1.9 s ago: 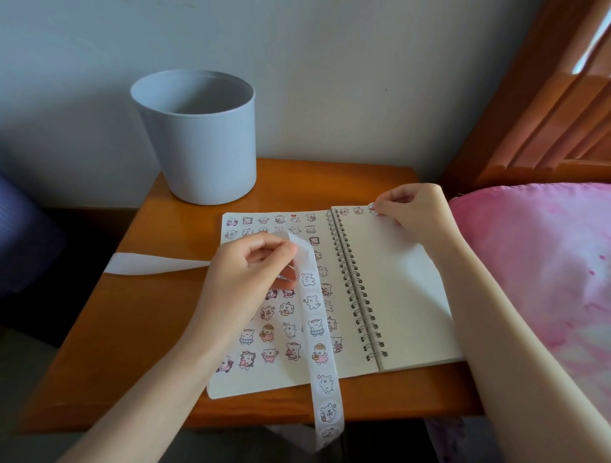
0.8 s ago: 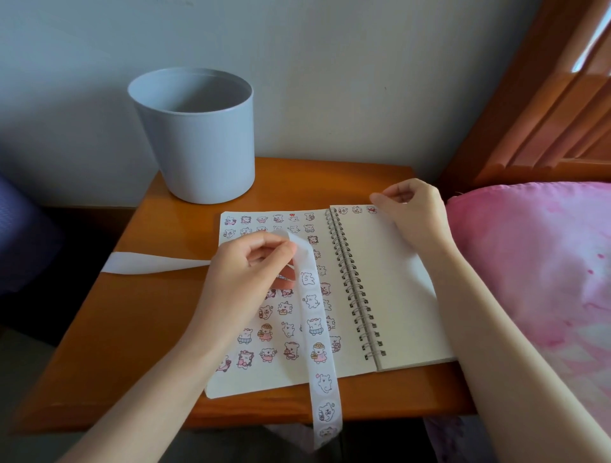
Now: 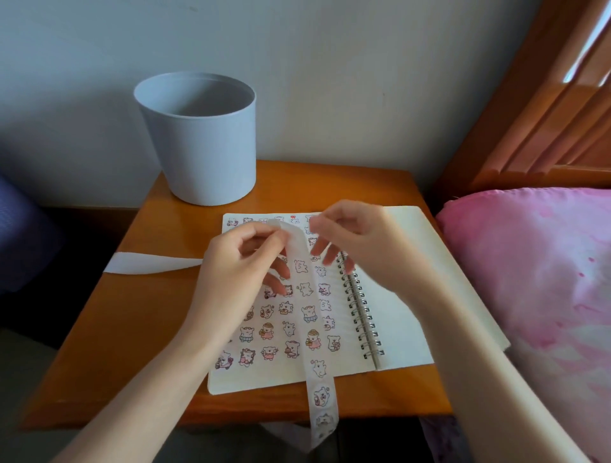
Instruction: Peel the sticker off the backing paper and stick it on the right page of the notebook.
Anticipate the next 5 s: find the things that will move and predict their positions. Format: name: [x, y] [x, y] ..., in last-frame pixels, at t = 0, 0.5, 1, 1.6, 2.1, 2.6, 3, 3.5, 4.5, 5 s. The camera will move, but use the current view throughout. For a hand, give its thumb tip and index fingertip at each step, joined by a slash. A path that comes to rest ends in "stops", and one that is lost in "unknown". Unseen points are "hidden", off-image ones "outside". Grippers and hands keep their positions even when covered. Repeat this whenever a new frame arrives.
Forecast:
long white sticker backing strip: [298, 248] [291, 243] [301, 249] [301, 248] [308, 259] [310, 262] [310, 263] [310, 263] [311, 263] [307, 256]
white cartoon animal sticker: [301, 266] [294, 252] [300, 244] [299, 245] [376, 207] [384, 208] [384, 210] [384, 210] [384, 211] hidden
white dancing animal sticker: [305, 289] [300, 274] [305, 265] [307, 264] [311, 274] [313, 278] [314, 278] [314, 278] [314, 278] [310, 271]
blue-skirted animal sticker: [309, 314] [307, 296] [311, 287] [313, 286] [316, 296] [317, 299] [317, 300] [317, 300] [318, 300] [315, 292]
pink cartoon sticker with yellow hat: [313, 340] [314, 321] [316, 309] [319, 309] [320, 319] [323, 324] [322, 323] [322, 324] [322, 324] [319, 316]
white cartoon cat sticker: [319, 368] [321, 348] [324, 335] [328, 334] [327, 346] [328, 349] [328, 349] [328, 350] [329, 350] [325, 343]
left hand: [285, 232]/[294, 232] [274, 217]/[288, 224] [298, 238]/[302, 233] [288, 236]/[299, 239] [299, 242]/[305, 239] [302, 246]/[308, 245] [303, 244]/[310, 243] [301, 245]/[307, 244] [302, 242]/[308, 240] [296, 235]/[303, 233]
right hand: [309, 221]/[311, 230] [294, 255]/[299, 242] [298, 243]/[302, 237] [295, 239]/[304, 236] [377, 201]/[379, 204] [388, 202]/[387, 205] [386, 205]/[386, 206] [385, 205]/[386, 205] [382, 201]/[392, 198] [380, 188]/[374, 188]

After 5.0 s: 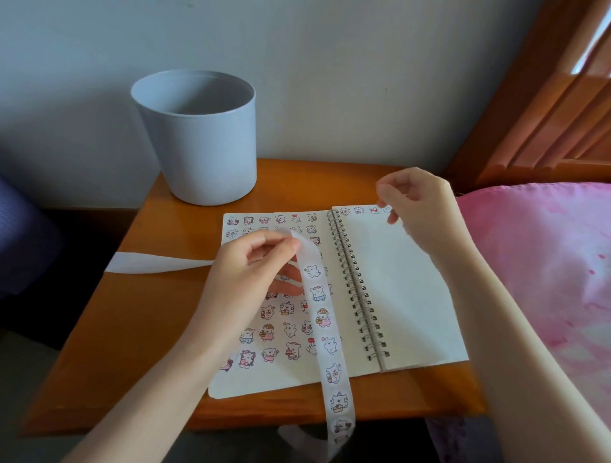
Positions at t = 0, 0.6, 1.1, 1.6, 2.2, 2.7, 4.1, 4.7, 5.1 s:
long white sticker backing strip: [309, 256] [294, 240] [300, 244] [301, 244] [306, 248] [312, 257] stops
white dancing animal sticker: [313, 271] [296, 248] [299, 237] [300, 236] [306, 244] [398, 204] [402, 206] stops
blue-skirted animal sticker: [318, 293] [303, 271] [303, 259] [304, 258] [312, 265] [315, 274] stops
pink cartoon sticker with yellow hat: [323, 318] [309, 294] [305, 281] [306, 281] [318, 288] [319, 296] stops
white cartoon cat sticker: [329, 345] [317, 319] [310, 306] [311, 305] [324, 312] [324, 322] stops
left hand: [298, 235]/[306, 233] [276, 213]/[293, 225] [300, 235]/[306, 230] [299, 233]/[308, 227] [294, 232]/[305, 238] [303, 239]/[312, 238] stops
right hand: [383, 186]/[377, 186] [298, 246]/[303, 234] [299, 233]/[303, 231] [300, 233]/[304, 231] [301, 237]/[309, 236] [398, 201]/[398, 203] [406, 204]/[405, 205] stops

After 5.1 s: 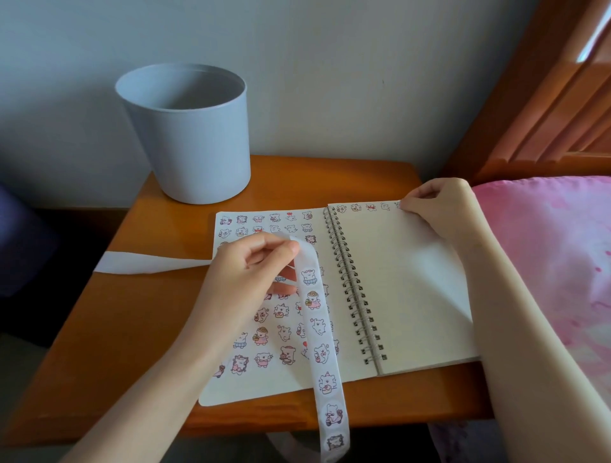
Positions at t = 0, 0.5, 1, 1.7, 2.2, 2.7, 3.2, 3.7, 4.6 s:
long white sticker backing strip: [306, 261] [307, 261] [307, 261] [308, 262] [305, 258] [291, 243] [303, 243] [300, 243] [300, 247]
blue-skirted animal sticker: [309, 277] [310, 277] [309, 277] [311, 277] [309, 275] [294, 254] [304, 233] [301, 233] [314, 223]
pink cartoon sticker with yellow hat: [313, 300] [313, 300] [313, 301] [314, 300] [312, 298] [303, 276] [310, 256] [303, 255] [304, 264]
white cartoon cat sticker: [318, 326] [318, 326] [318, 327] [319, 326] [317, 323] [312, 301] [316, 280] [309, 278] [311, 287]
left hand: [297, 241]/[306, 241] [298, 240]/[306, 240] [299, 239]/[308, 241] [301, 239]/[311, 240] [298, 238]/[305, 238] [275, 222]/[286, 226] [307, 243]/[310, 233] [302, 241]/[308, 230] [286, 231]/[295, 234]
right hand: [404, 201]/[403, 201] [399, 193]/[408, 193] [383, 192]/[401, 189] [386, 190]/[397, 192] [376, 186]/[373, 191] [299, 255]/[305, 239] [306, 236]/[307, 225] [302, 231]/[304, 223] [315, 219]/[319, 216]

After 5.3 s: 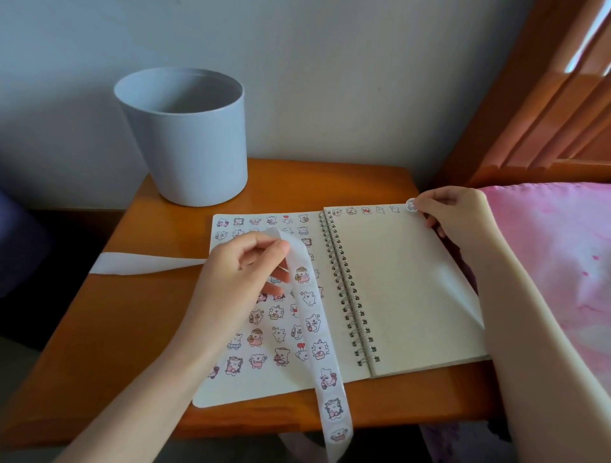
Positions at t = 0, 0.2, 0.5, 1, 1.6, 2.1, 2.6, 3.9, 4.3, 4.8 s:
left hand: [285, 240]/[294, 241] [287, 241]/[296, 241] [288, 242]/[297, 244] [288, 241]/[297, 243] [287, 240]/[296, 244] [288, 240]/[298, 241] [289, 238]/[299, 241] [288, 239]/[298, 242] [286, 235]/[298, 237] [278, 228]/[286, 227]
right hand: [416, 199]/[413, 202] [415, 200]/[412, 201] [415, 200]/[411, 202] [415, 201]/[409, 203] [416, 200]/[411, 201] [414, 202]/[410, 203] [412, 205]/[409, 204] [424, 205]/[419, 199] [372, 188]/[368, 191] [357, 207]/[332, 202]

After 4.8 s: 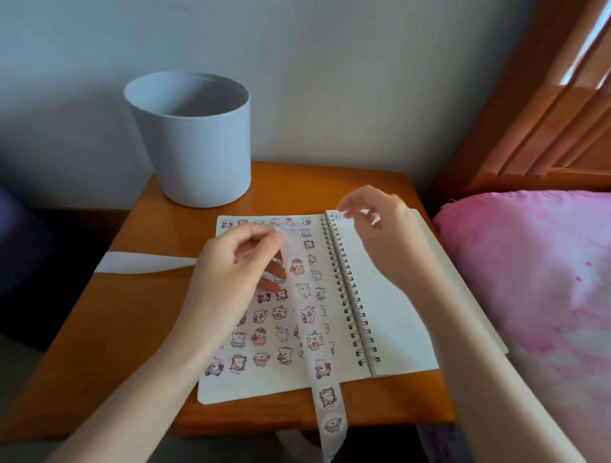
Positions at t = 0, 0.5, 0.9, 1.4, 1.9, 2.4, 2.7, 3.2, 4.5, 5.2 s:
long white sticker backing strip: [294, 252] [298, 257] [299, 258] [297, 260] [297, 255] [291, 246] [298, 257] [303, 257] [301, 260] [305, 268]
pink cartoon sticker with yellow hat: [297, 267] [300, 272] [302, 274] [300, 276] [300, 270] [293, 254] [297, 248] [301, 246] [321, 234] [346, 223]
white cartoon cat sticker: [303, 290] [306, 295] [307, 296] [306, 298] [306, 293] [298, 277] [302, 271] [307, 268] [304, 275] [308, 284]
left hand: [282, 230]/[290, 229] [286, 237]/[296, 238] [285, 239]/[297, 240] [286, 240]/[296, 242] [285, 234]/[296, 235] [272, 213]/[286, 227] [295, 237]/[303, 235] [297, 233]/[300, 230] [290, 240]/[297, 241] [296, 247]/[303, 250]
right hand: [358, 211]/[334, 206] [357, 217]/[333, 201] [357, 220]/[332, 207] [363, 218]/[332, 206] [348, 216]/[325, 214] [296, 257]/[298, 241] [301, 250]/[300, 238] [304, 247]/[306, 240] [322, 232]/[323, 230] [348, 216]/[348, 218]

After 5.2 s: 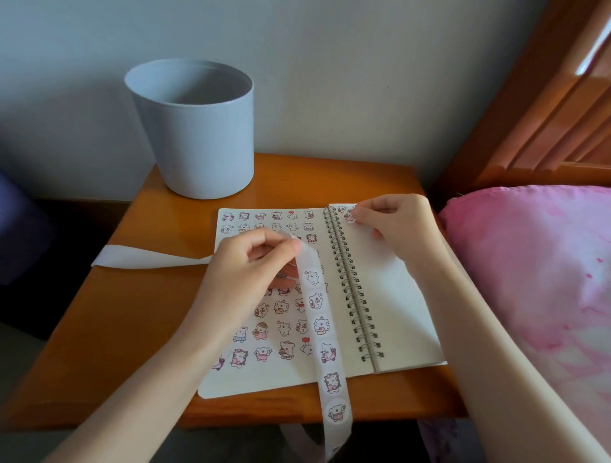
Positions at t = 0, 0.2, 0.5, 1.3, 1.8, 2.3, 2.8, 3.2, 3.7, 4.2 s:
long white sticker backing strip: [308, 262] [309, 262] [309, 261] [309, 262] [309, 262] [301, 254] [295, 244] [292, 243] [303, 250] [304, 255]
white cartoon cat sticker: [311, 278] [313, 278] [313, 278] [313, 277] [313, 277] [304, 270] [297, 256] [294, 252] [303, 240] [303, 247]
left hand: [299, 240]/[307, 242] [300, 240]/[308, 242] [301, 239]/[308, 241] [300, 240]/[307, 244] [299, 241]/[308, 245] [292, 229]/[301, 229] [280, 217]/[288, 219] [277, 209]/[288, 215] [303, 233]/[308, 227] [296, 229]/[306, 229]
right hand: [352, 210]/[353, 211] [351, 212]/[351, 213] [350, 212]/[349, 214] [348, 212]/[348, 213] [344, 204]/[357, 205] [349, 210]/[352, 207] [298, 249]/[304, 234] [299, 250]/[300, 239] [304, 237]/[303, 231] [301, 240]/[304, 239]

